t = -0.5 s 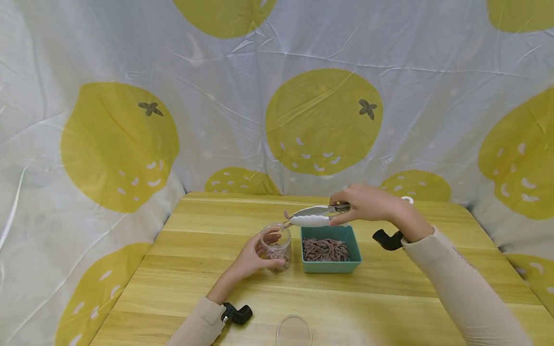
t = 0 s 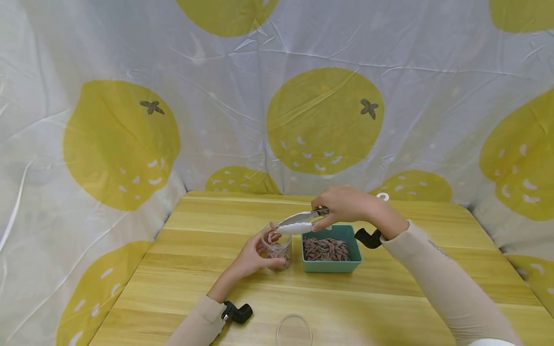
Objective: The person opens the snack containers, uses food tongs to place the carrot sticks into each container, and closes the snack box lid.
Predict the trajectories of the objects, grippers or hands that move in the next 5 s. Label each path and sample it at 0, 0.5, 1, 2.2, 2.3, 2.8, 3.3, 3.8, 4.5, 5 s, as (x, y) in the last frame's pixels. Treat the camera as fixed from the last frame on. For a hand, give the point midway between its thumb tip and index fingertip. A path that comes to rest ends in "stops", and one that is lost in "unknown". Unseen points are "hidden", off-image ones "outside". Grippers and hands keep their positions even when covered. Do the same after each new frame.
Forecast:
metal food tongs with white tips: (309, 218) (305, 220) (305, 220) (341, 236) (341, 237) (337, 240) stops
right hand: (309, 226) (305, 226) (305, 226) (338, 240) (338, 241) (335, 245) stops

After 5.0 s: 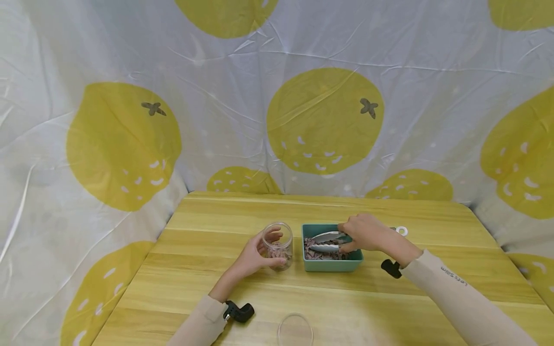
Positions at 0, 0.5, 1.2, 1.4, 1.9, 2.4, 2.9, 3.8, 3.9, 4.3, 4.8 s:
metal food tongs with white tips: (338, 240) (339, 241) (347, 239) (349, 238) (351, 234) (351, 224) (333, 215) (307, 219) (305, 219) (299, 221) (297, 222)
bunch of purple carrot sticks: hidden hidden (315, 245) (315, 244) (314, 238) (312, 228) (293, 221) (275, 235) (273, 236) (270, 238) hidden
right hand: (337, 246) (338, 247) (344, 246) (346, 245) (349, 241) (350, 231) (336, 223) (307, 225) (305, 226) (299, 227) (296, 227)

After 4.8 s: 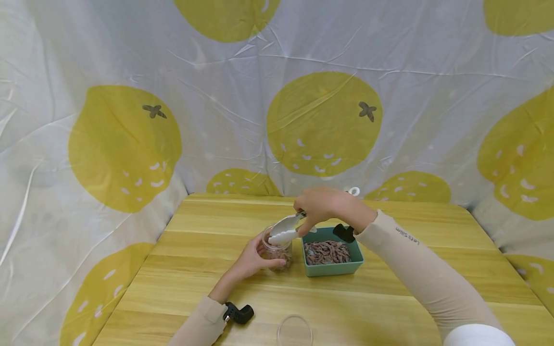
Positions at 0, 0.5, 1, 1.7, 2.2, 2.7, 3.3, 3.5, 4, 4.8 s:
metal food tongs with white tips: (296, 224) (310, 217) (347, 227) (355, 240) (351, 244) (350, 245) (351, 247) (352, 247) (353, 246) (356, 244)
right hand: (296, 229) (313, 224) (346, 233) (355, 248) (352, 251) (351, 254) (351, 254) (351, 253) (350, 252) (357, 252)

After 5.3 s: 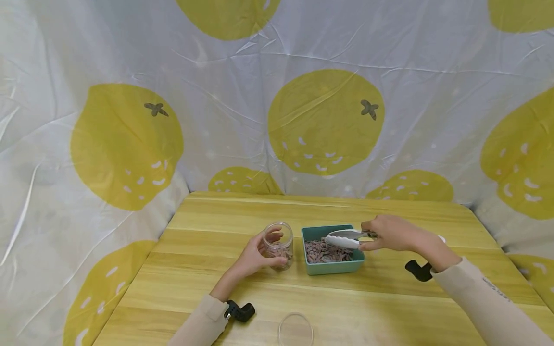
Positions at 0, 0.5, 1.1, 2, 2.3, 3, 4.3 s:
metal food tongs with white tips: (358, 237) (359, 232) (352, 222) (321, 211) (310, 217) (300, 221) (344, 225)
bunch of purple carrot sticks: (324, 239) (322, 233) (313, 223) (283, 216) (274, 226) hidden hidden
right hand: (360, 247) (358, 240) (352, 230) (324, 221) (312, 225) (301, 228) (342, 231)

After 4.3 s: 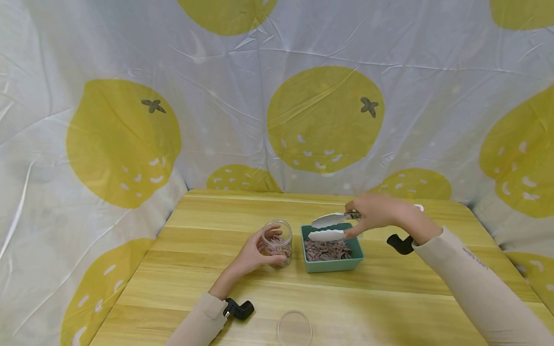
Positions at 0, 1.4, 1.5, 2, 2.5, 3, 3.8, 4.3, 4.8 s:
metal food tongs with white tips: (343, 224) (342, 241) (341, 240) (341, 240) (342, 240) (346, 240) (353, 236) (355, 226) (345, 217)
bunch of purple carrot sticks: hidden hidden hidden (314, 244) (315, 243) (316, 242) (322, 239) (320, 229) (308, 222)
right hand: (341, 229) (343, 248) (343, 248) (342, 246) (343, 245) (345, 245) (351, 242) (357, 236) (350, 225)

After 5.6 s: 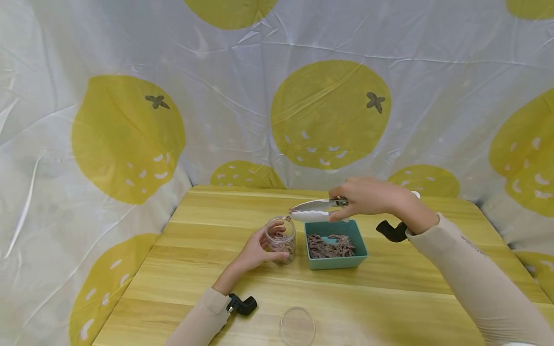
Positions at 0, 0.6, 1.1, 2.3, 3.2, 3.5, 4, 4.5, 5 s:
metal food tongs with white tips: (327, 208) (310, 216) (305, 219) (327, 210) (340, 239) (338, 239) (336, 240) (337, 241) (343, 239)
bunch of purple carrot sticks: (290, 214) (276, 226) (275, 232) hidden hidden hidden hidden hidden hidden
right hand: (329, 217) (311, 223) (307, 226) (326, 218) (339, 245) (337, 247) (337, 248) (339, 245) (342, 244)

